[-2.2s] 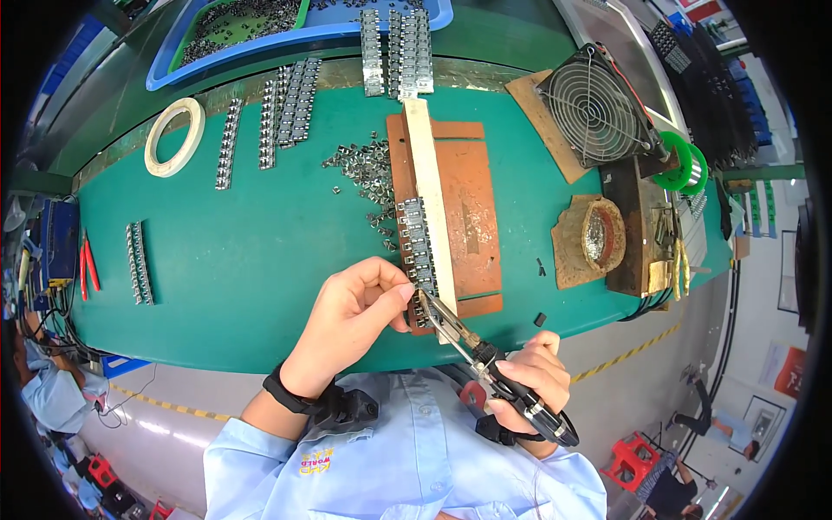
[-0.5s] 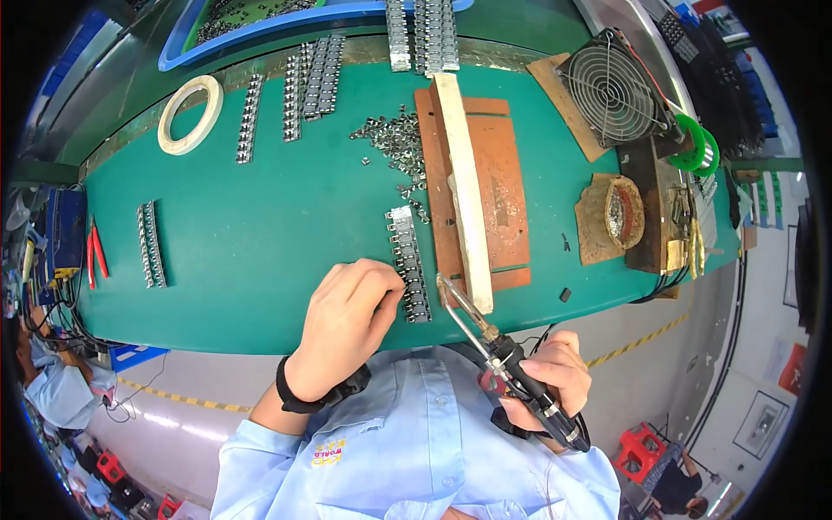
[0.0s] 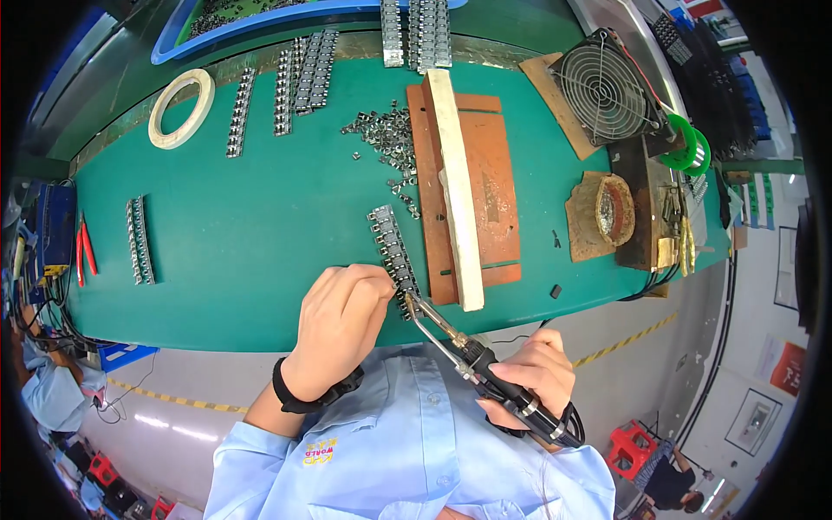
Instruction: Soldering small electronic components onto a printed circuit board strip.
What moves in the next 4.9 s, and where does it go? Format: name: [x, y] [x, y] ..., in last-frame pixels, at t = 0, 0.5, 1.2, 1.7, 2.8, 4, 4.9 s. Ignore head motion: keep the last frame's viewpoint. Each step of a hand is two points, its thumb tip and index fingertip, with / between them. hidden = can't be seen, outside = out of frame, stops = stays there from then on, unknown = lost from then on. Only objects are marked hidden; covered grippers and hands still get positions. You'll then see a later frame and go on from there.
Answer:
black-handled soldering iron: [481, 361] [562, 298] [554, 267] [484, 185] [517, 325] [524, 320] [607, 299]
circuit board strip: [394, 260] [435, 252] [447, 233] stops
left hand: [382, 290]/[381, 294] [403, 288]/[413, 284] [418, 268]/[432, 260] [418, 263]/[425, 248] [419, 271]/[429, 255] unknown
right hand: [481, 396]/[504, 366] [526, 356]/[551, 325] [512, 311]/[535, 296] [460, 248]/[467, 224] [521, 373]/[535, 328] [532, 359]/[540, 316] [588, 315]/[611, 298]

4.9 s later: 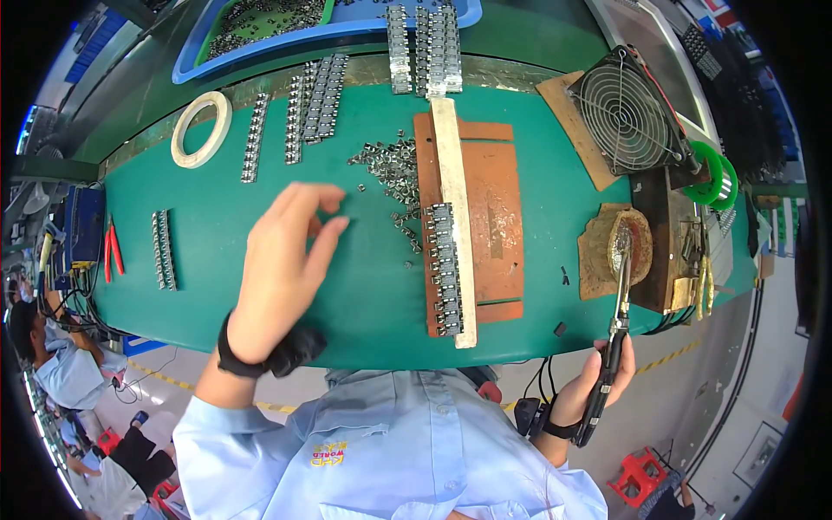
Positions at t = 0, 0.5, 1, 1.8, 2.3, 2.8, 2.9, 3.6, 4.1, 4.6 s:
black-handled soldering iron: [615, 338] [558, 334] [530, 343] [504, 367] [511, 367] [618, 335] [603, 346] [511, 370] [506, 367] [515, 369]
tiny metal connector: hidden hidden [423, 292] [395, 286] [404, 289] [427, 295] [431, 294] [437, 296] [435, 294] hidden
left hand: [342, 224]/[340, 205] [363, 243]/[360, 229] [417, 300]/[413, 290] [386, 294]/[390, 284] [395, 295]/[396, 284] [420, 293]/[419, 287] [422, 293]/[419, 287] [430, 296]/[423, 294] [430, 294]/[422, 294] unknown
right hand: [592, 353]/[620, 336] [533, 376]/[570, 339] [507, 382]/[543, 350] [501, 406]/[520, 371] [511, 410]/[528, 370] [601, 362]/[619, 342] [586, 382]/[611, 350] [506, 412]/[526, 375] stops

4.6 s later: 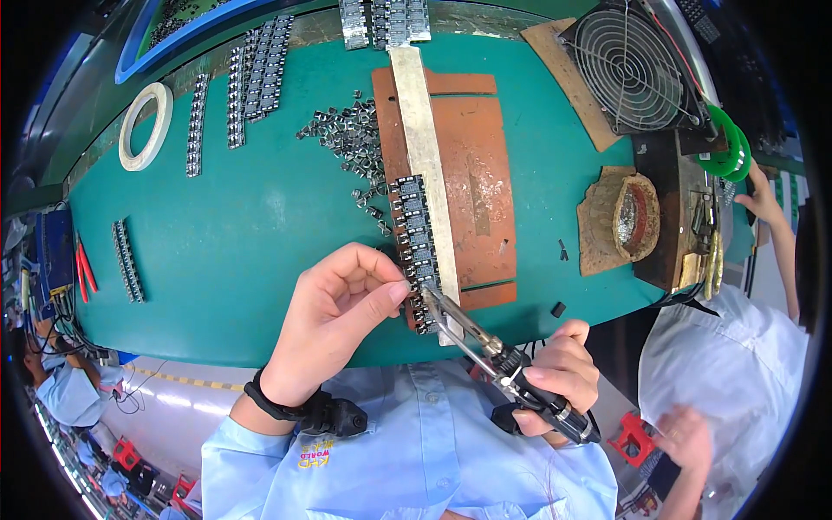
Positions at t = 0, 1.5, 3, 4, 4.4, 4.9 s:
black-handled soldering iron: [510, 364] [618, 308] [540, 295] [502, 344] [503, 346] [580, 338]
right hand: [505, 408]/[523, 371] [592, 323]/[623, 302] [485, 345]/[520, 319] [502, 403]/[522, 343] [505, 405]/[521, 346] [543, 393]/[580, 345]

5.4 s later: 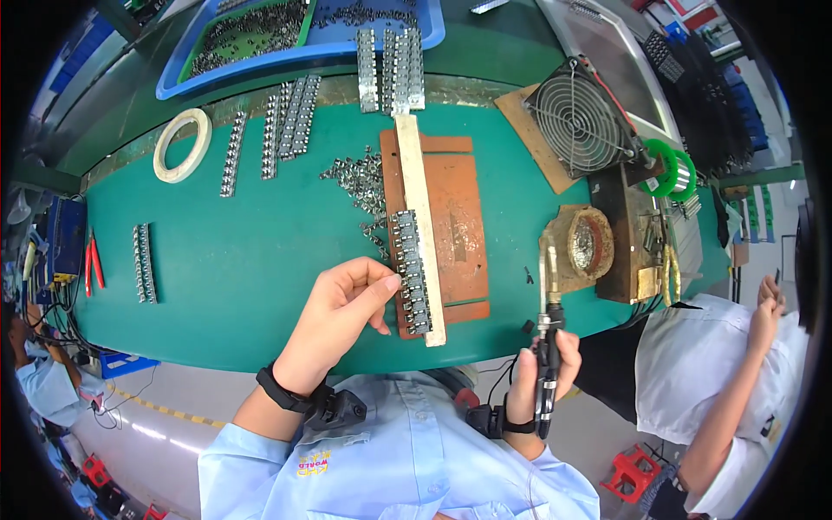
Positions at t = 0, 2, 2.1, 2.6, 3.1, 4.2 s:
black-handled soldering iron: [553, 325] [485, 298] [495, 302] [506, 299] [509, 302] [492, 295]
circuit board strip: [411, 272] [409, 269] [412, 269] [430, 264] [433, 263] [411, 257]
left hand: [398, 278]/[398, 290] [409, 337]/[412, 330] [417, 336]/[417, 328] [431, 335]/[429, 323] [433, 329]/[429, 312] [413, 322]/[408, 309]
right hand: [528, 355]/[561, 334] [463, 323]/[491, 312] [466, 327]/[495, 316] [477, 325]/[503, 313] [478, 327]/[506, 316] [466, 321]/[494, 309]

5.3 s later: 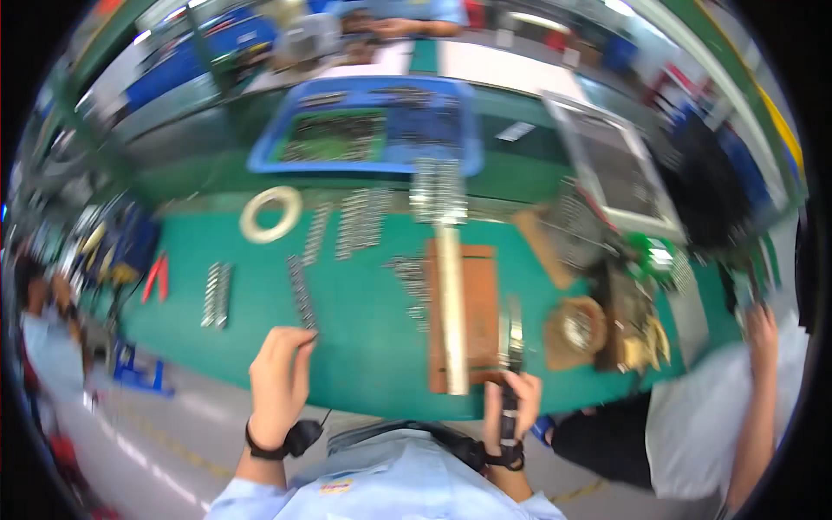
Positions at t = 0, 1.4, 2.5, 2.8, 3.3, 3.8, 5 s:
black-handled soldering iron: [511, 377] [507, 366] [483, 369] [505, 360] [499, 362] [495, 357] [533, 374]
circuit board strip: [302, 294] [229, 302] stops
circuit board strip: [316, 233] [318, 237] [432, 356] [409, 340] [433, 336] stops
left hand: [302, 347]/[304, 338] [312, 271]/[303, 256] [426, 366]/[422, 358] [402, 340]/[397, 334] [427, 341]/[419, 331] [430, 340]/[421, 332] [411, 333]/[420, 297]
right hand: [487, 385]/[503, 373] [487, 388]/[502, 375] [436, 404]/[471, 386] [467, 392]/[494, 374] [469, 392]/[490, 373] [466, 387]/[480, 375] [505, 395]/[516, 389]

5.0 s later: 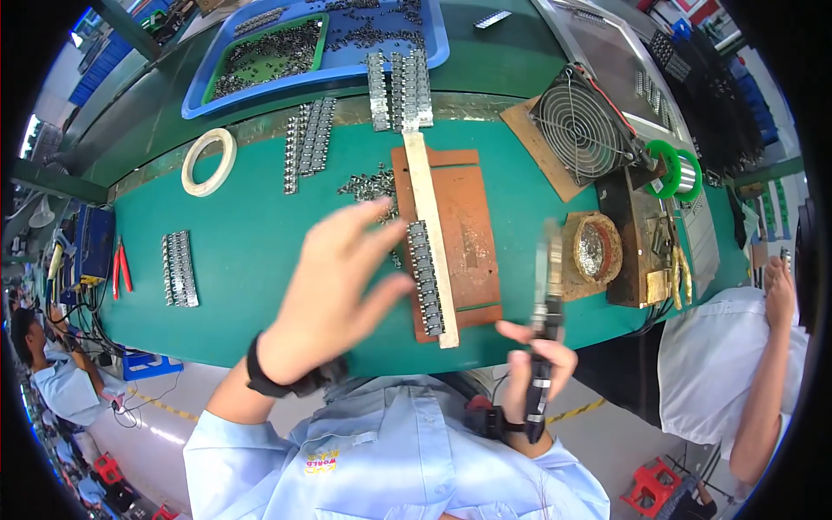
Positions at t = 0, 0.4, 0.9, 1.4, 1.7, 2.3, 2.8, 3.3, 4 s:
black-handled soldering iron: [549, 325] [572, 322] [509, 260] [507, 252] [507, 251] [506, 254] [505, 252] [508, 254] [512, 258]
tiny metal connector: hidden [345, 193] [397, 241] [394, 244] [402, 244] [403, 238] stops
left hand: [389, 277]/[396, 229] [335, 201]/[329, 189] [389, 248]/[390, 244] [384, 250]/[383, 238] [392, 253]/[392, 241] [398, 246]/[391, 236] [394, 239]/[393, 233] stops
right hand: [513, 349]/[527, 345] [547, 342]/[561, 333] [479, 306]/[498, 284] [477, 299]/[497, 274] [473, 301]/[496, 275] [483, 303]/[498, 283] [483, 299]/[497, 281] unknown

